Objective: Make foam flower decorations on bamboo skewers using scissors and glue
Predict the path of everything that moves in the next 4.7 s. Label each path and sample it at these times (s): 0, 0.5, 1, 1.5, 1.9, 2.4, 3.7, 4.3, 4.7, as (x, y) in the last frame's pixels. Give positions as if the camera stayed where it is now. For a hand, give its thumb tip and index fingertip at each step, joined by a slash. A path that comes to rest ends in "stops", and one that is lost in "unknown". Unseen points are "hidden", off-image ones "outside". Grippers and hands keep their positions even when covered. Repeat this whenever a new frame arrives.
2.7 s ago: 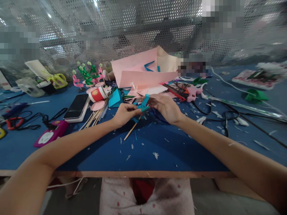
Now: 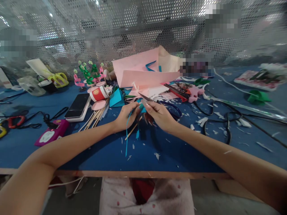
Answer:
right hand: (144, 105)/(145, 113) (141, 114)/(143, 113) (143, 116)/(147, 118) (144, 106)/(147, 116) (143, 107)/(148, 117) (143, 106)/(145, 114) (145, 105)/(146, 115) (143, 109)/(148, 117) (142, 111)/(149, 117)

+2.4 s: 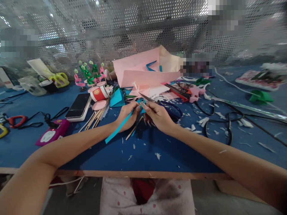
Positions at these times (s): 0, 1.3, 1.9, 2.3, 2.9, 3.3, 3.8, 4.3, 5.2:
blue foam strip: (139, 106) (140, 108) (141, 106) (140, 105) (142, 107) (146, 111) (142, 110) (142, 107) (141, 106)
left hand: (142, 106)/(140, 112) (143, 106)/(139, 115) (141, 107)/(139, 116) (141, 106)/(138, 115) (144, 106)/(141, 115) (150, 112)/(144, 118) (146, 109)/(141, 113) (145, 105)/(138, 112) (143, 106)/(138, 111)
right hand: (144, 106)/(146, 114) (146, 105)/(147, 115) (143, 109)/(149, 117) (143, 111)/(150, 117) (141, 115)/(145, 118) (143, 115)/(143, 116) (148, 110)/(148, 119) (141, 118)/(147, 115) (142, 115)/(147, 113)

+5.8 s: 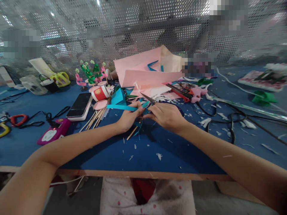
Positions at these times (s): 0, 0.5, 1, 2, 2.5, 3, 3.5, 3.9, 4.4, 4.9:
blue foam strip: (144, 106) (143, 105) (143, 105) (148, 112) (146, 108) (145, 107) (145, 107) (143, 106) (140, 105) (145, 107)
left hand: (147, 106)/(139, 112) (147, 106)/(139, 114) (143, 105)/(140, 113) (153, 116)/(150, 113) (150, 110)/(144, 113) (146, 107)/(141, 112) (147, 108)/(142, 113) (144, 106)/(141, 112) (141, 103)/(139, 112) (148, 108)/(144, 112)
right hand: (144, 117)/(149, 113) (143, 111)/(148, 119) (142, 114)/(148, 123) (142, 119)/(145, 122) (140, 121)/(142, 119) (145, 117)/(145, 113) (143, 118)/(148, 118) (143, 113)/(145, 119) (144, 113)/(143, 117) (143, 116)/(145, 120)

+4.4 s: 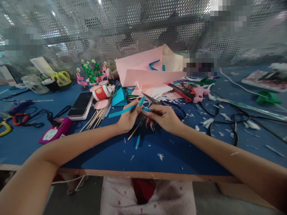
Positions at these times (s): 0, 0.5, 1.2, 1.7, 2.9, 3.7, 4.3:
blue foam strip: (142, 105) (147, 107) (148, 108) (146, 106) (150, 112) (148, 109) (143, 105)
left hand: (143, 103)/(141, 112) (150, 108)/(145, 112) (151, 109)/(145, 111) (149, 107)/(144, 110) (155, 116)/(150, 115) (151, 110)/(144, 112) (146, 104)/(143, 111)
right hand: (145, 113)/(145, 117) (145, 116)/(147, 120) (145, 120)/(151, 119) (145, 114)/(149, 120) (145, 119)/(148, 120) (143, 122)/(148, 120) (144, 115)/(145, 118)

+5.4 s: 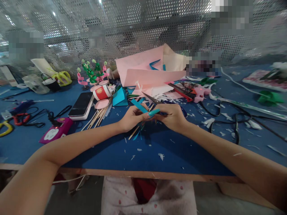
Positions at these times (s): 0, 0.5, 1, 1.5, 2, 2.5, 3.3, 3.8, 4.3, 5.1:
blue foam strip: (151, 113) (150, 109) (144, 106) (150, 109) (154, 120) (154, 118) (146, 107) (148, 109) (150, 112) (148, 108)
left hand: (154, 115)/(147, 113) (153, 111)/(147, 113) (147, 105)/(143, 110) (154, 114)/(149, 114) (158, 124)/(150, 120) (157, 122)/(151, 121) (149, 106)/(141, 112) (150, 108)/(140, 116) (154, 114)/(149, 116) (149, 109)/(146, 114)
right hand: (149, 116)/(151, 119) (145, 123)/(154, 121) (146, 115)/(153, 119) (146, 119)/(149, 118) (146, 125)/(155, 123) (145, 125)/(151, 122) (145, 117)/(152, 121) (147, 116)/(152, 122) (152, 116)/(153, 116) (145, 114)/(154, 118)

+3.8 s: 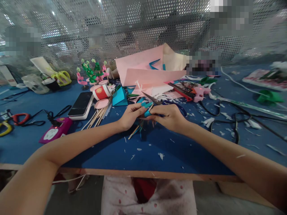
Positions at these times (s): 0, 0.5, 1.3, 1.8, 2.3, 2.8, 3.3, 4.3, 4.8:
left hand: (150, 108)/(140, 116) (153, 113)/(148, 115) (149, 108)/(146, 113) (146, 106)/(145, 115) (147, 108)/(146, 115) (148, 108)/(141, 117) (152, 111)/(147, 119) (151, 111)/(144, 113) (146, 111)/(152, 95)
right hand: (147, 116)/(151, 121) (152, 115)/(153, 116) (145, 114)/(153, 118) (147, 113)/(155, 111) (144, 115)/(153, 115) (144, 118)/(153, 121) (147, 120)/(149, 123) (146, 121)/(146, 116) (148, 115)/(151, 116)

